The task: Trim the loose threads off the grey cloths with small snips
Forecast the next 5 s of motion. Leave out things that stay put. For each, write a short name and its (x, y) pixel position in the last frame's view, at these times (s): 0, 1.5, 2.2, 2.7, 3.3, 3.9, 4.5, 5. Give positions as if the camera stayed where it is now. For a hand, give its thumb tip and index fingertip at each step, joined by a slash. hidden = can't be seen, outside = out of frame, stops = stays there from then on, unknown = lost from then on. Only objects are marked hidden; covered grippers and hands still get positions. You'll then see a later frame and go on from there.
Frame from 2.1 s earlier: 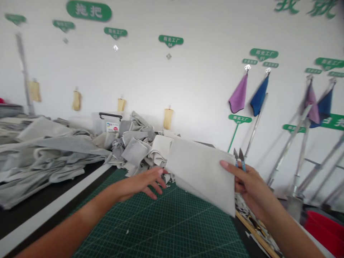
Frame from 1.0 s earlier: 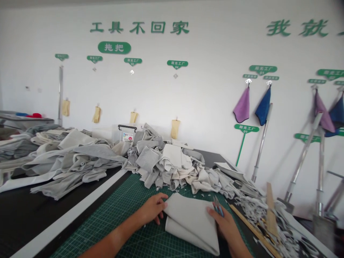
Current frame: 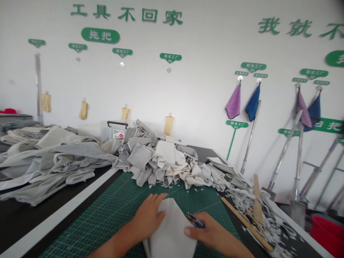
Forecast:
light grey cloth: (172, 233) (186, 243) (204, 230) (212, 231) (179, 219) (187, 184) (182, 249) (174, 246)
small blue-handled snips: (195, 221) (206, 209) (226, 192) (227, 192) (216, 227) (259, 211) (235, 232) (165, 187)
left hand: (165, 212)/(169, 195) (191, 214)/(196, 213) (179, 213)/(186, 205) (182, 205)/(186, 208) (172, 158)/(174, 157) (157, 169)/(160, 167) (142, 204)/(141, 198) (147, 197)/(146, 194)
right hand: (187, 231)/(192, 237) (195, 207)/(208, 221) (213, 189)/(224, 201) (213, 189)/(224, 202) (209, 244)/(220, 242) (242, 208)/(244, 205) (227, 233)/(228, 248) (161, 189)/(161, 196)

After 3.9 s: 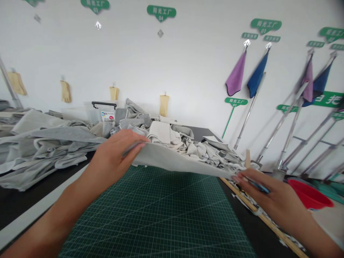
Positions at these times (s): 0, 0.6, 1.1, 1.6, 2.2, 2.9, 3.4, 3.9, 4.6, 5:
light grey cloth: (180, 162) (177, 216) (169, 214) (171, 223) (173, 222) (173, 225) (174, 227) (174, 228) (174, 224) (172, 223)
small blue-handled snips: (255, 183) (228, 202) (158, 166) (152, 173) stops
left hand: (143, 148)/(148, 146) (136, 182)/(135, 177) (142, 175)/(141, 172) (144, 174)/(144, 170) (145, 168)/(148, 168) stops
right hand: (238, 182)/(239, 179) (219, 204)/(219, 215) (154, 168)/(155, 174) (151, 174)/(150, 171) (151, 170)/(152, 169) (150, 170)/(152, 173) stops

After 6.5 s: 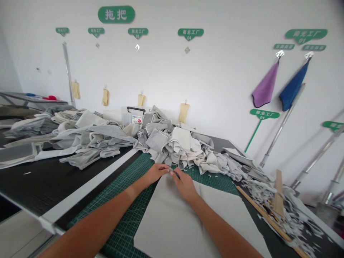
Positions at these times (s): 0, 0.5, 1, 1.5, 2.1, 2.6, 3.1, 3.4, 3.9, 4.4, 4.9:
light grey cloth: (192, 220) (192, 220) (192, 222) (192, 221) (191, 220) (177, 215) (176, 215) (176, 214) (180, 223) (179, 219) (180, 219)
small blue-handled snips: (176, 174) (176, 174) (176, 174) (176, 173) (178, 168) (200, 177) (214, 180) (222, 182) (228, 189) (226, 191) (224, 190)
left hand: (170, 170)/(171, 171) (170, 170)/(172, 172) (171, 170)/(172, 173) (171, 170)/(172, 173) (167, 171)/(167, 171) (146, 169)/(148, 170) (193, 182)/(193, 180) (201, 180)/(199, 177) (205, 186)/(205, 186) (215, 189)/(217, 184) (216, 189)/(216, 190)
right hand: (173, 173)/(175, 177) (173, 173)/(175, 177) (174, 173)/(175, 178) (175, 171)/(175, 178) (176, 169)/(176, 174) (197, 177)/(196, 183) unknown

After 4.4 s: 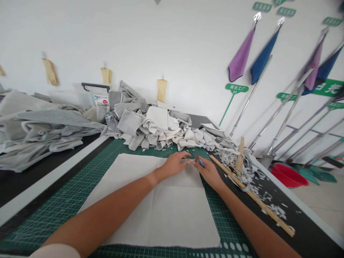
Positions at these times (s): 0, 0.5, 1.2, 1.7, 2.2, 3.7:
small blue-handled snips: (199, 162) (198, 162) (194, 162) stops

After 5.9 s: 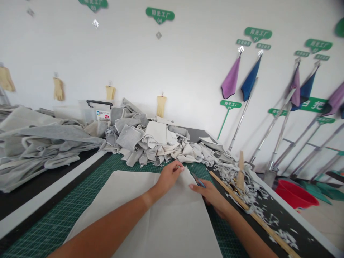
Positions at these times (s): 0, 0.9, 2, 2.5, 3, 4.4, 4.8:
light grey cloth: (156, 215) (163, 164) (162, 205) (168, 208) (168, 212) stops
small blue-handled snips: (198, 181) (240, 146) (196, 170) (196, 171) (193, 175) hidden hidden
left hand: (183, 168)/(183, 169) (146, 98)/(145, 97) (158, 162)/(162, 158) (185, 171)/(185, 171) (182, 171)/(182, 171) (183, 172)/(183, 175) (183, 173)/(183, 176)
right hand: (191, 184)/(192, 190) (229, 150)/(235, 159) (191, 169)/(194, 175) (192, 171)/(194, 177) (195, 170)/(193, 181) (190, 174)/(194, 184) (190, 175)/(193, 183)

